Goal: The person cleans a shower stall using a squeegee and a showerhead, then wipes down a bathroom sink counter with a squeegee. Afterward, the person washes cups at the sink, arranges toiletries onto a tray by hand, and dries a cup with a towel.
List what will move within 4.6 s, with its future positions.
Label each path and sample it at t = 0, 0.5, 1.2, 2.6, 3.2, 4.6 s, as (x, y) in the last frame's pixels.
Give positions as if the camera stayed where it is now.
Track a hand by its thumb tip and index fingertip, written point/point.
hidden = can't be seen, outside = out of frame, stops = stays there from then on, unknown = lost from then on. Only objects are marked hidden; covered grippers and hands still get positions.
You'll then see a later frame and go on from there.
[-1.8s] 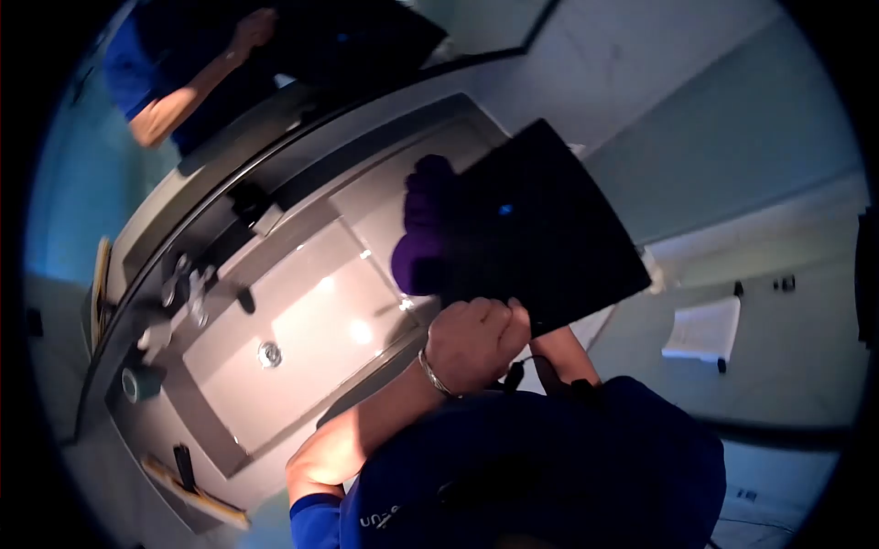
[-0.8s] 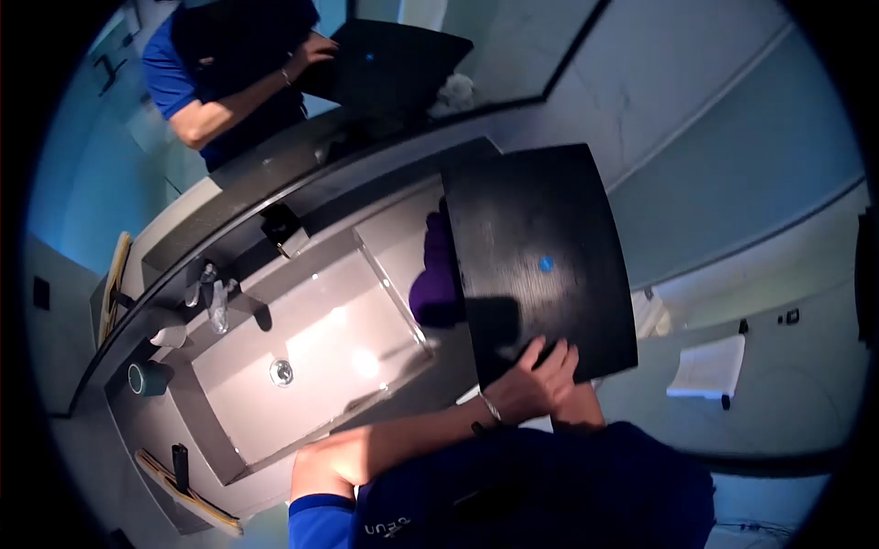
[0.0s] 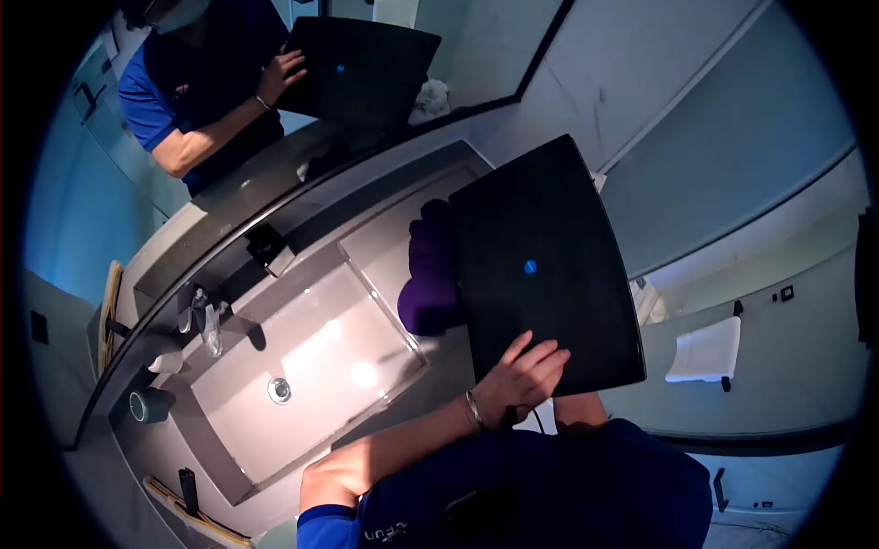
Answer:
black tray: (547, 272) (481, 280) hidden hidden (474, 257) (442, 261)
purple cloth: (430, 274) (430, 274) (430, 298) (430, 295) (467, 367) (403, 373)
bunch of toiletry packets: hidden hidden hidden hidden (548, 231) (457, 230)
left hand: (544, 384)/(558, 371) (520, 377)/(536, 354) (439, 265)/(439, 239) (453, 343)/(463, 313) (498, 335)/(497, 322) (381, 327)/(381, 317)

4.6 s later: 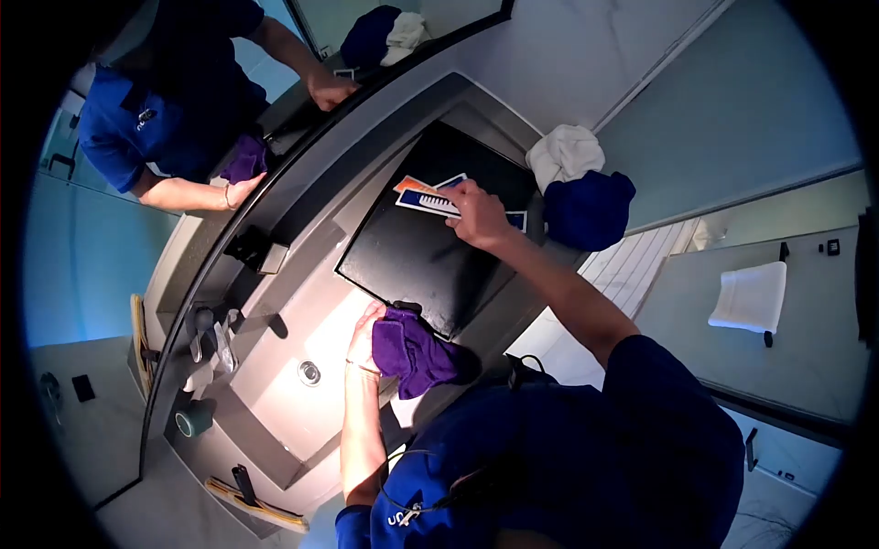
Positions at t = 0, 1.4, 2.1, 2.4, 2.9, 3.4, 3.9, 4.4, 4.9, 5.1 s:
black tray: (433, 236) (442, 215) stops
purple cloth: (416, 353) (418, 348) (412, 358) (409, 339) (402, 319) (475, 330) (464, 337) (369, 388) (316, 306) (310, 223)
bunch of toiletry packets: (442, 200) (416, 245) stops
white towel: (564, 154) (564, 154) (638, 65) (585, 283) (681, 268) (636, 275) (589, 263) (593, 242) (568, 233) (568, 233)
dark blue cloth: (588, 209) (588, 209) (588, 209) (564, 200) (724, 201) (651, 203) (579, 199) (554, 192) (547, 179) (547, 179)
left hand: (383, 311)/(384, 298) (396, 299)/(402, 303) (387, 313)/(392, 319) (394, 288)/(403, 293) (394, 265)/(403, 273) (472, 288)/(472, 280) (478, 338)/(464, 304) (365, 366)/(346, 347) (330, 319)/(293, 292) (282, 301)/(258, 270)
right hand: (446, 225)/(438, 194) (482, 203)/(492, 155) (682, 93)/(690, 71) (595, 237)/(588, 184) (733, 261)/(736, 218) (672, 256)/(670, 218) (603, 242)/(605, 204) (608, 217)/(598, 180) (331, 311)/(311, 281) (321, 165)/(310, 154)

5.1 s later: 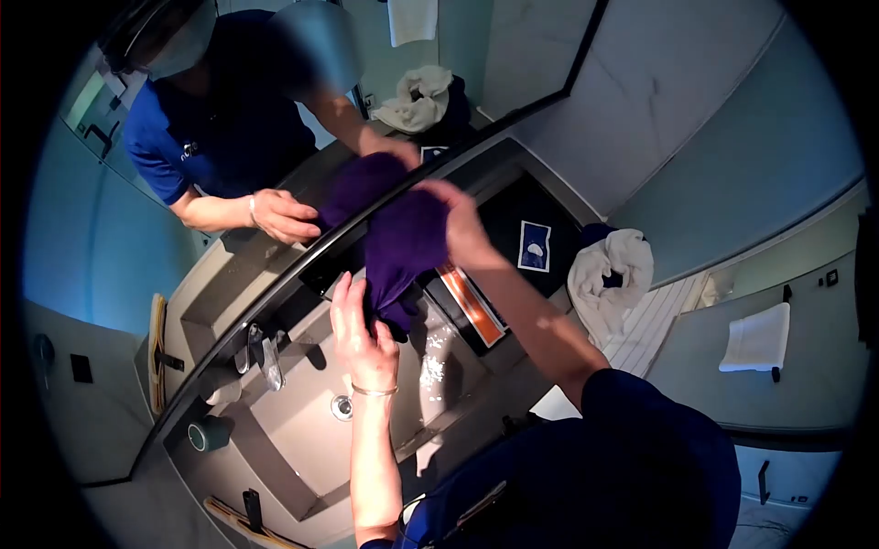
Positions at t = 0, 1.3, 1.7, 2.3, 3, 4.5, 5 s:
purple cloth: (404, 250) (346, 303) (323, 346) (358, 347) (338, 365) (389, 334) (389, 334)
black soap dispenser: (330, 279) (336, 366) (323, 414) (323, 290) (332, 267) stops
dark green cup: (209, 434) (209, 434) (209, 434) (209, 434) (209, 434) (325, 427) (405, 368)
left hand: (374, 317)/(361, 281) (360, 370)/(319, 355) (356, 412)/(308, 399) (347, 294)/(300, 270) (231, 452)/(210, 444) (341, 433)/(300, 414) (422, 385)/(385, 351)
right hand: (423, 199)/(412, 187) (320, 284)/(320, 272) (314, 321)/(306, 325) (364, 331)/(346, 343) (356, 342)/(362, 355) (605, 341)/(620, 336) (653, 321)/(657, 315)

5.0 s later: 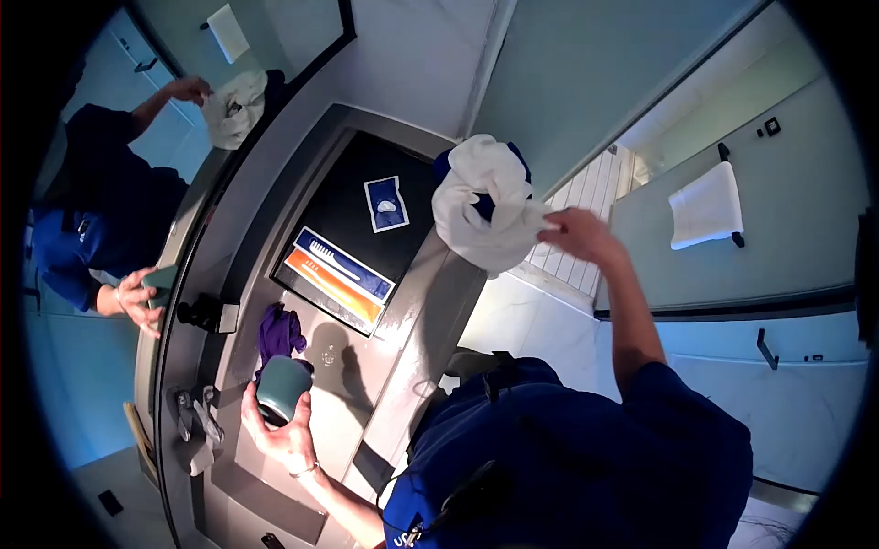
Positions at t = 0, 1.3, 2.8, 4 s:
white towel: (485, 203) (434, 233) (533, 288) (483, 297)
dark green cup: (283, 388) (314, 418) (615, 198) (498, 265)
left hand: (301, 399)/(251, 383) (326, 426)/(289, 411) (451, 306)/(490, 322) (486, 276)/(466, 229)
right hand: (539, 238)/(547, 227) (446, 151)/(454, 140) (598, 210)/(545, 190) (465, 281)/(454, 274)

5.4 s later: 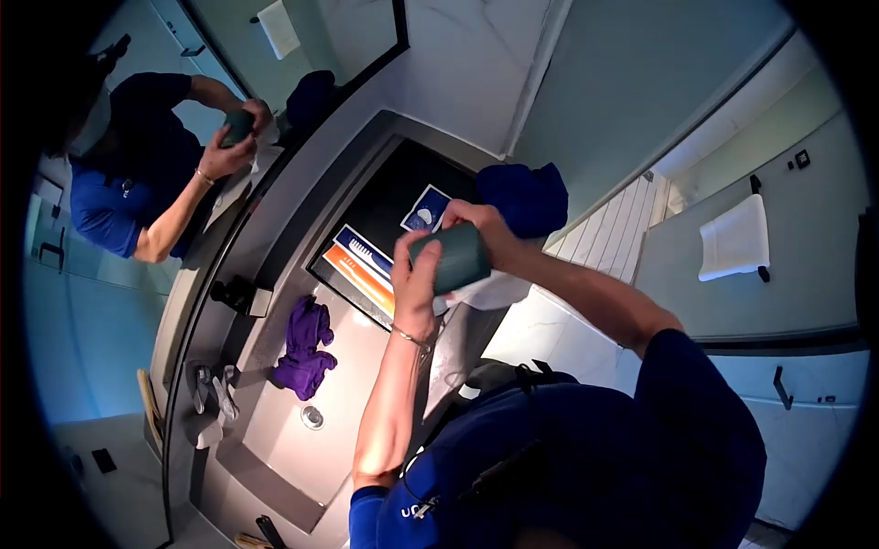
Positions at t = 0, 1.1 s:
white towel: (488, 288) (487, 255)
dark green cup: (450, 259) (409, 290)
left hand: (438, 249)/(437, 237) (432, 314)/(394, 257)
right hand: (446, 237)/(446, 238) (468, 233)/(446, 220)

